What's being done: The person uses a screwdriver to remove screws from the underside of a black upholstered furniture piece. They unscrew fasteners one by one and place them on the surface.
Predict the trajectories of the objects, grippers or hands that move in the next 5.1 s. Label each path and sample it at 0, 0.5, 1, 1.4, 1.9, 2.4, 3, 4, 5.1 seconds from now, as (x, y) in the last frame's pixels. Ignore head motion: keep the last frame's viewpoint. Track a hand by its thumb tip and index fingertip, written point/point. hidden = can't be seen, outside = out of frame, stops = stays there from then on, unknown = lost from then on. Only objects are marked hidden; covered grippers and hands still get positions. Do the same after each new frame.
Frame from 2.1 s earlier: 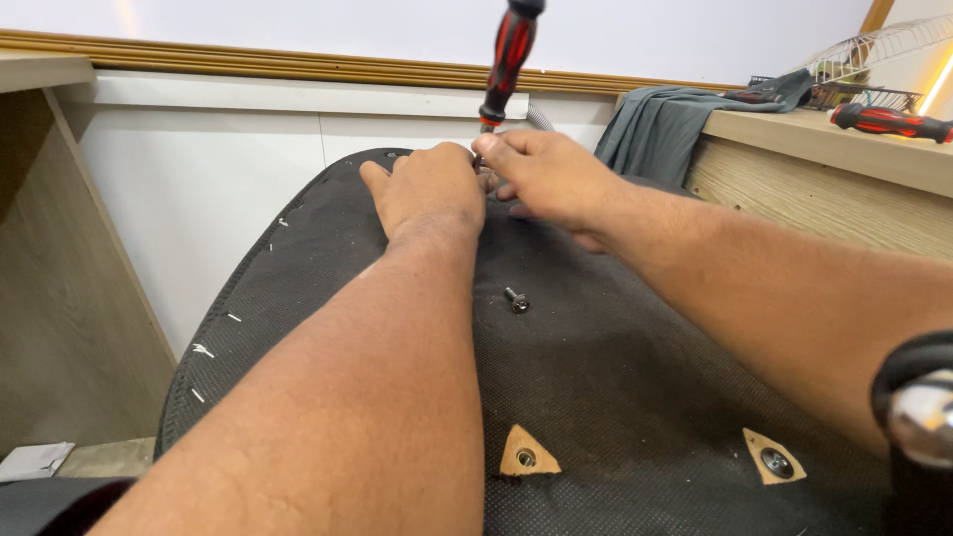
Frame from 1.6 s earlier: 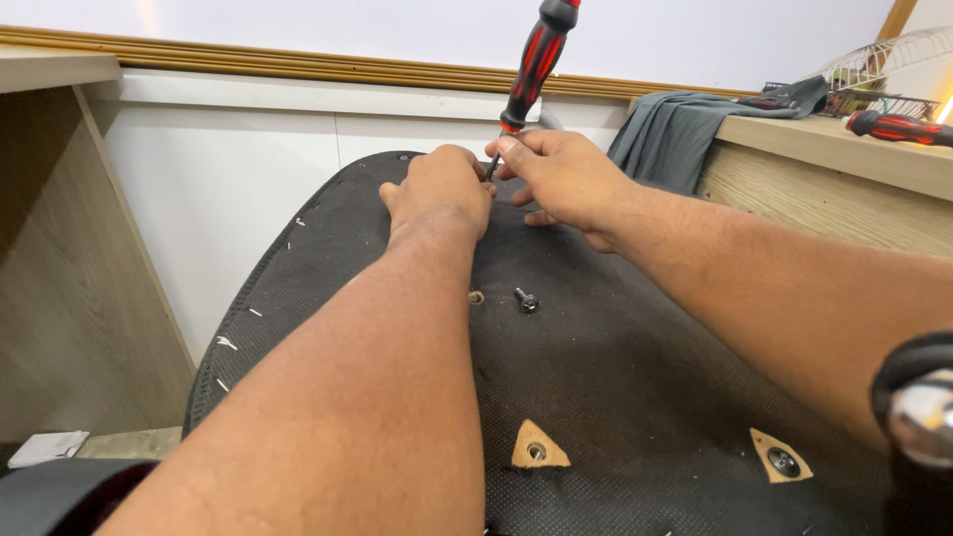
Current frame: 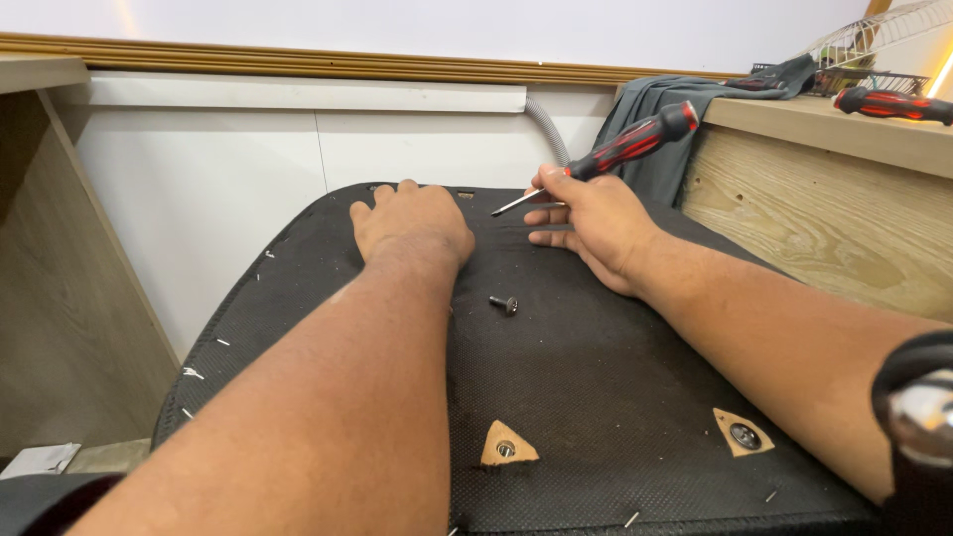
left hand: (448, 230)/(435, 219) (446, 219)/(423, 212) (443, 223)/(425, 213) (440, 228)/(436, 200) (456, 219)/(452, 186) (461, 230)/(451, 211) (476, 234)/(457, 218) (471, 232)/(457, 200) (459, 224)/(437, 194)

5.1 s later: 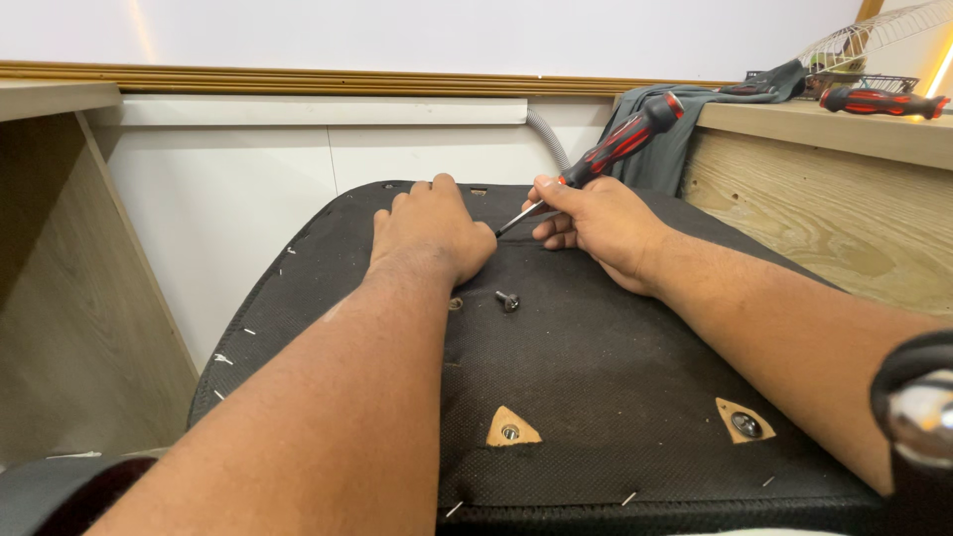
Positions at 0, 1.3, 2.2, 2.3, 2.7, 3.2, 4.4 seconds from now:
left hand: (471, 234)/(449, 206) (481, 242)/(469, 221) (474, 241)/(464, 216) (470, 239)/(460, 209) (458, 228)/(445, 192) (459, 247)/(447, 205) (472, 231)/(462, 199)

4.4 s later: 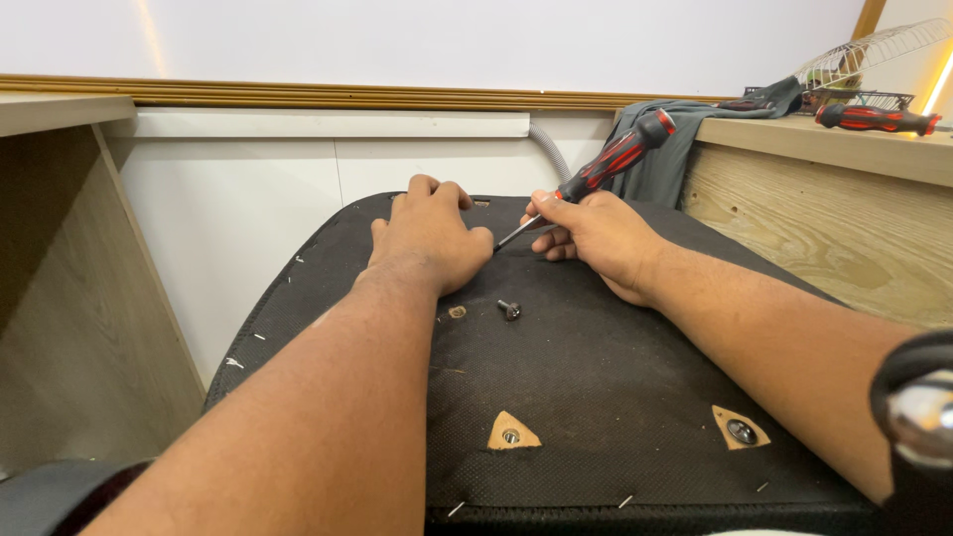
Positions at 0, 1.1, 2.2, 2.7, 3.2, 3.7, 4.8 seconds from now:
red and black screwdriver: (600, 168) (601, 168) (602, 172) (612, 166) (601, 155) (402, 120) (456, 109)
left hand: (475, 241)/(465, 209) (472, 255)/(459, 220) (462, 227)/(437, 234) (453, 215)/(457, 211) (537, 237)/(534, 227) (442, 196)/(439, 192) (473, 190)/(471, 195)
right hand: (539, 193)/(527, 221) (540, 191)/(527, 224) (543, 196)/(528, 224) (551, 185)/(538, 215) (548, 192)/(547, 210) (546, 194)/(544, 203) (544, 193)/(541, 198)

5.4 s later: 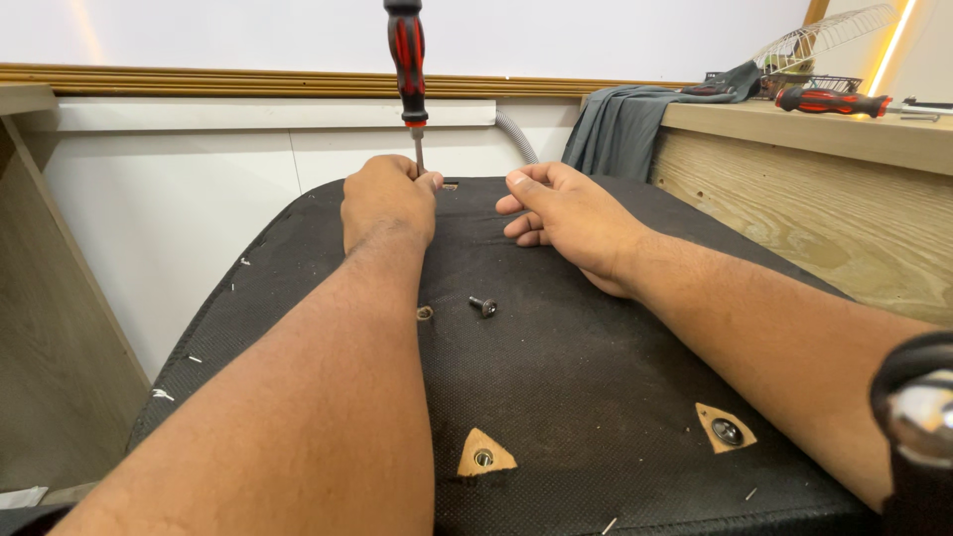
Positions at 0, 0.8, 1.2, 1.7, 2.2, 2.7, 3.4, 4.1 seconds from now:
red and black screwdriver: (412, 92) (449, 94) (524, 104) (605, 150) (599, 152) (594, 157) (584, 145) (395, 92)
left hand: (431, 181)/(423, 192) (451, 175)/(436, 203) (497, 192)/(474, 215) (422, 225)/(435, 205) (437, 215)/(410, 218) (425, 215)/(415, 192) (508, 209)/(505, 205) (420, 169)/(419, 156)
right hand: (517, 173)/(510, 187) (525, 168)/(510, 187) (514, 156)/(513, 172) (571, 140)/(546, 171) (571, 140)/(546, 173) (569, 144)/(544, 176) (541, 164)/(540, 170) (522, 158)/(508, 180)

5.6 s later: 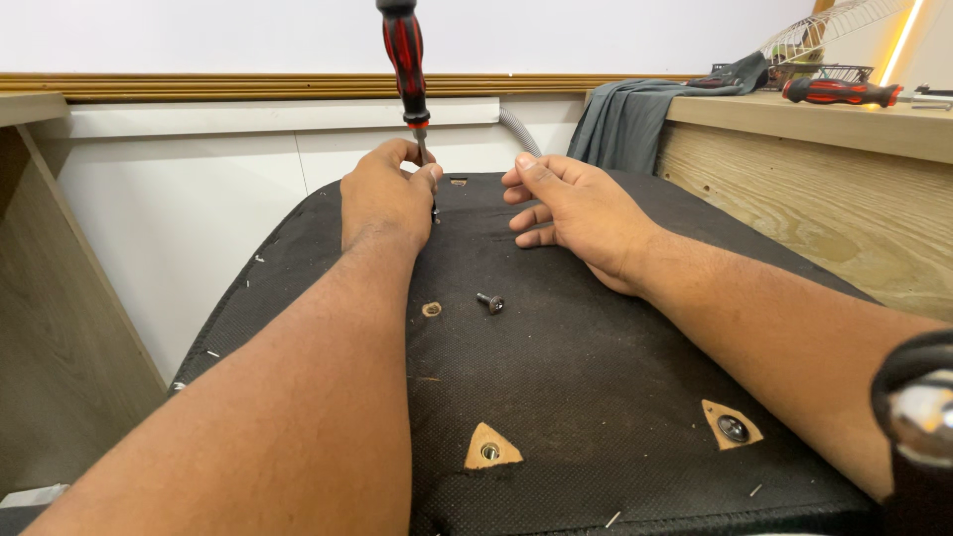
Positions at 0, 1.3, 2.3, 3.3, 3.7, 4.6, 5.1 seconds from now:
red and black screwdriver: (412, 92) (595, 133) (495, 184) (509, 196) (499, 186) (376, 122) (376, 103)
left hand: (433, 171)/(429, 174) (474, 201)/(464, 197) (432, 216)/(422, 218) (431, 216)/(428, 212) (464, 193)/(448, 205) (410, 165)/(376, 119) (406, 148)/(376, 96)
right hand: (525, 158)/(505, 189) (549, 146)/(531, 186) (521, 203)/(512, 196) (536, 199)/(524, 202) (537, 191)/(521, 183) (521, 198)/(509, 186) (518, 200)/(506, 190)

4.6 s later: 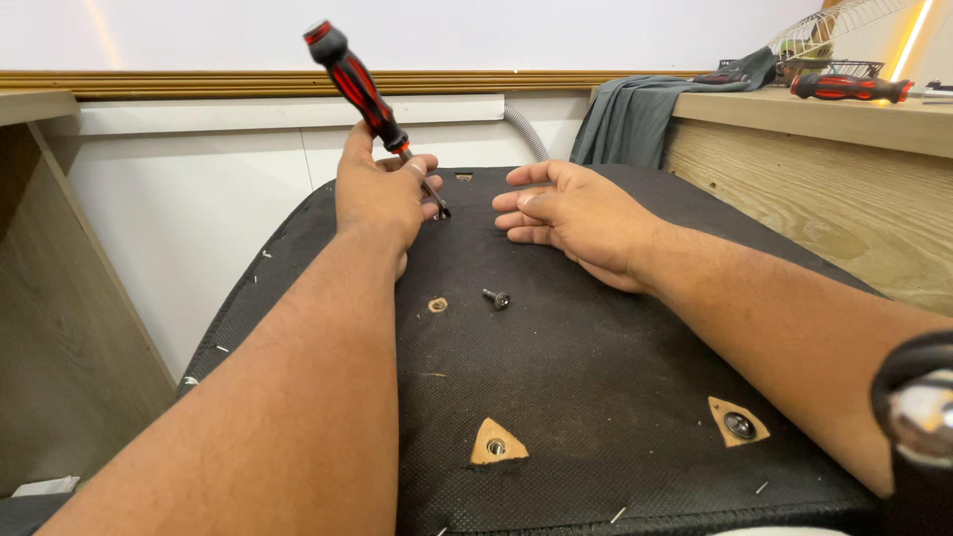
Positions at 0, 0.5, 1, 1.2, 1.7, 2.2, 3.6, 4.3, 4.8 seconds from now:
red and black screwdriver: (378, 119) (378, 100) (399, 91) (410, 93) (417, 88) (429, 85) (482, 52) (477, 57) (442, 65)
small metal screw: (444, 214) (444, 214) (444, 214) (444, 214) (439, 214) hidden hidden hidden (420, 211)
left hand: (412, 162)/(377, 116) (408, 145)/(378, 93) (417, 143)/(405, 110) (428, 150)/(431, 152) (445, 168)/(439, 187) (447, 176)/(436, 188) (435, 203)/(427, 191) (443, 167)/(435, 167) (443, 150)/(430, 147)
right hand: (523, 194)/(510, 182) (520, 196)/(508, 186) (518, 197)/(508, 186) (519, 198)/(507, 187) (518, 201)/(507, 188) (513, 198)/(505, 187) (449, 72)/(467, 77) (452, 73)/(452, 82) (443, 73)/(443, 77)

